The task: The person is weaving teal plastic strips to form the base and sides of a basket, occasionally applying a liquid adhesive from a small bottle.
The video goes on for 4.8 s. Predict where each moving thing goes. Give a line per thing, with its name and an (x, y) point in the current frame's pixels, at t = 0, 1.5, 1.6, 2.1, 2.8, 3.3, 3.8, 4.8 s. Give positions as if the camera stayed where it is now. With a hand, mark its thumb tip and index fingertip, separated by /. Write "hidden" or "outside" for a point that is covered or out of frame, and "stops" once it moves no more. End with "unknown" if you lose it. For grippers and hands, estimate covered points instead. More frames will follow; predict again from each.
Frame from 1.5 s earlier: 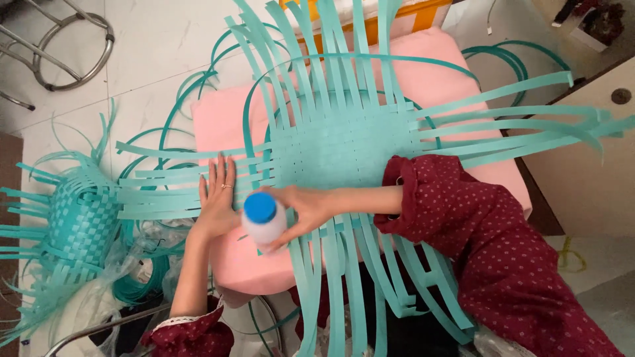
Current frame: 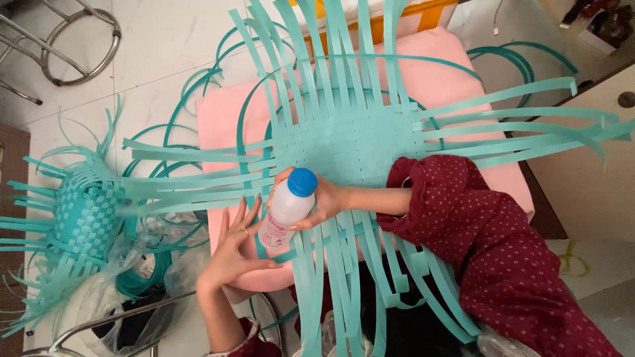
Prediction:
white plastic bottle with blue cap: (288, 208) (280, 211) (280, 212) (276, 218) (252, 236) stops
long dark teal plastic strip: (352, 57) (352, 57) (352, 57) (352, 57) (352, 57) (369, 61) (318, 66) (342, 35)
left hand: (282, 272)/(274, 216) (276, 250)/(263, 212) (279, 252)/(264, 213) (271, 244)/(259, 212) (254, 264)/(243, 229) (226, 138)/(225, 119) (245, 124)/(244, 110) (259, 131)/(261, 141)
right hand: (289, 235)/(271, 191) (287, 236)/(267, 192) (285, 237)/(266, 193) (284, 245)/(261, 203) (272, 259)/(236, 216) (309, 78)/(307, 54) (321, 70)/(327, 59) (347, 30)/(364, 29)

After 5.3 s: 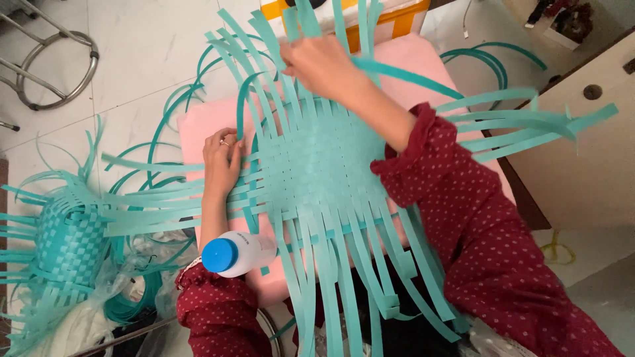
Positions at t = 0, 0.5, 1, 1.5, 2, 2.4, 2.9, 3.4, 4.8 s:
long dark teal plastic strip: (362, 64) (299, 85) (301, 84) (303, 86) (378, 53) (312, 20) (303, 20) (303, 29) (342, 92)
left hand: (239, 142)/(240, 144) (235, 123)/(223, 108) (242, 127)/(242, 120) (241, 102)/(246, 99) (270, 104)/(267, 100) (221, 80)/(224, 84) (216, 79)/(220, 83) (224, 82)/(223, 83) (253, 99)/(253, 92)
right hand: (287, 69)/(298, 60) (304, 83)/(315, 84) (305, 81)/(317, 82) (310, 82)/(321, 91) (278, 96)/(282, 88) (256, 104)/(259, 81) (251, 94)/(259, 67) (260, 109)/(254, 104) (287, 67)/(280, 72)

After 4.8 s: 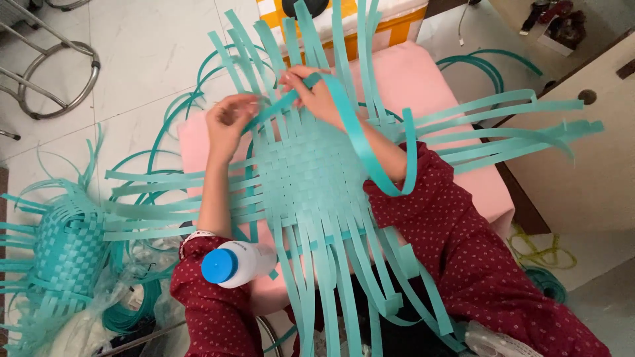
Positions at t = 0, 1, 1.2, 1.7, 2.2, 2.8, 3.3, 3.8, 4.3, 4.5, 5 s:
long dark teal plastic strip: (340, 99) (348, 55) (351, 54) (348, 51) (339, 37) (343, 35) (254, 47) (362, 12) (346, 10) stops
left hand: (253, 107)/(253, 100) (235, 130)/(236, 118) (209, 168)/(210, 148) (221, 201)/(219, 176) (231, 192)/(236, 168) (249, 140)/(247, 144) (274, 139)/(261, 128) (265, 140)/(263, 123) (265, 140)/(254, 121) (265, 141)/(245, 116) (264, 140)/(246, 117)
right hand: (286, 76)/(280, 80) (299, 73)/(301, 76) (297, 72)/(296, 73) (294, 65)/(285, 84) (307, 52)/(309, 64) (309, 58)/(313, 72) (278, 104)/(275, 92) (274, 122)/(268, 109) (263, 116)/(267, 97) (257, 121)/(262, 93) (247, 111)/(265, 81)

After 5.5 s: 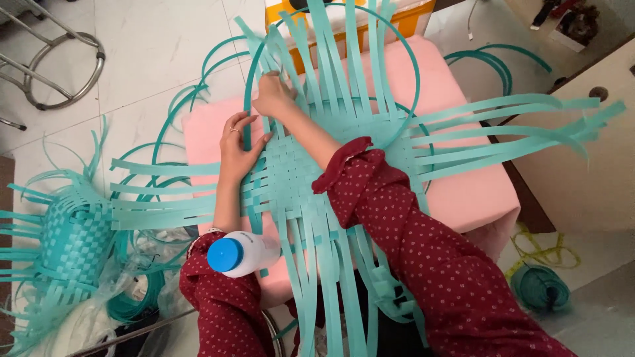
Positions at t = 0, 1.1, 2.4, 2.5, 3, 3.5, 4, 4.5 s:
long dark teal plastic strip: (352, 6) (353, 12) (343, 35) (347, 37) (337, 75) (333, 99) (337, 33) (366, 58)
left hand: (272, 134)/(256, 117) (268, 136)/(262, 124) (246, 130)/(239, 108) (245, 127)/(242, 106) (239, 124)/(231, 99) (236, 125)/(223, 104) (249, 119)/(243, 104) (249, 123)/(254, 105)
right hand: (253, 103)/(276, 75) (278, 98)/(280, 67) (264, 99)/(279, 101) (270, 98)/(278, 99) (268, 104)/(269, 102) (265, 107)/(269, 100) (269, 102)/(273, 93) (266, 106)/(271, 106)

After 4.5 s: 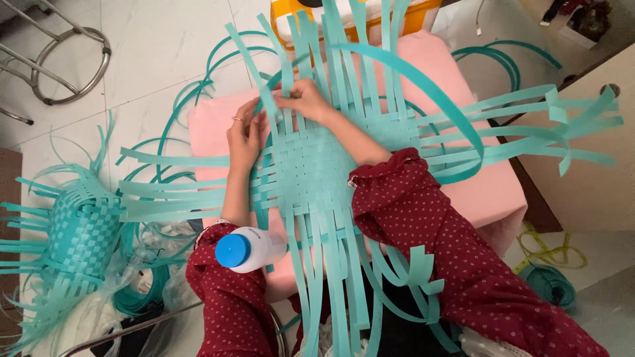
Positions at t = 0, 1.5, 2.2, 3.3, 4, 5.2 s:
long dark teal plastic strip: (372, 53) (362, 9) (366, 6) outside (369, 2) (376, 31)
left hand: (253, 118)/(257, 100) (278, 114)/(264, 97) (269, 110)/(275, 97) (272, 101)/(272, 117) stops
right hand: (270, 101)/(275, 101) (274, 92)/(278, 90) (280, 86)/(289, 94) (280, 88)/(285, 84) (293, 93)/(299, 84) (293, 90)/(290, 85)

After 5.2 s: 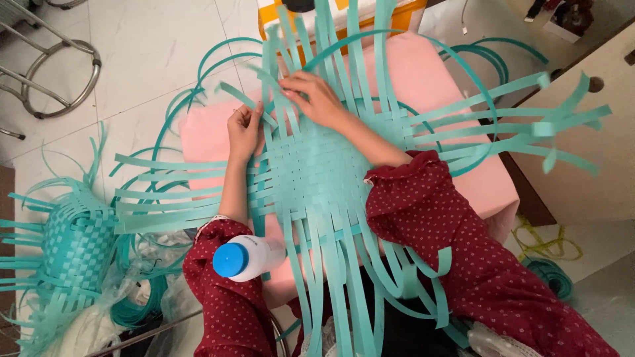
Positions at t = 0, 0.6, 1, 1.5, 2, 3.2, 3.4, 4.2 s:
long dark teal plastic strip: (362, 35) (362, 34) (365, 35) (333, 184) (402, 2) (349, 4) (372, 0) (367, 146)
left hand: (258, 106)/(259, 121) (257, 107)/(259, 120) (256, 107)/(254, 121) (250, 106)/(249, 122) (253, 105)/(240, 126) (245, 109)/(249, 116) stops
right hand: (282, 95)/(278, 91) (275, 110)/(280, 93) (272, 120)/(268, 109) (302, 175)/(287, 168) (425, 69)/(463, 13) (276, 103)/(294, 121) (290, 100)/(300, 103) (299, 120)/(318, 132)

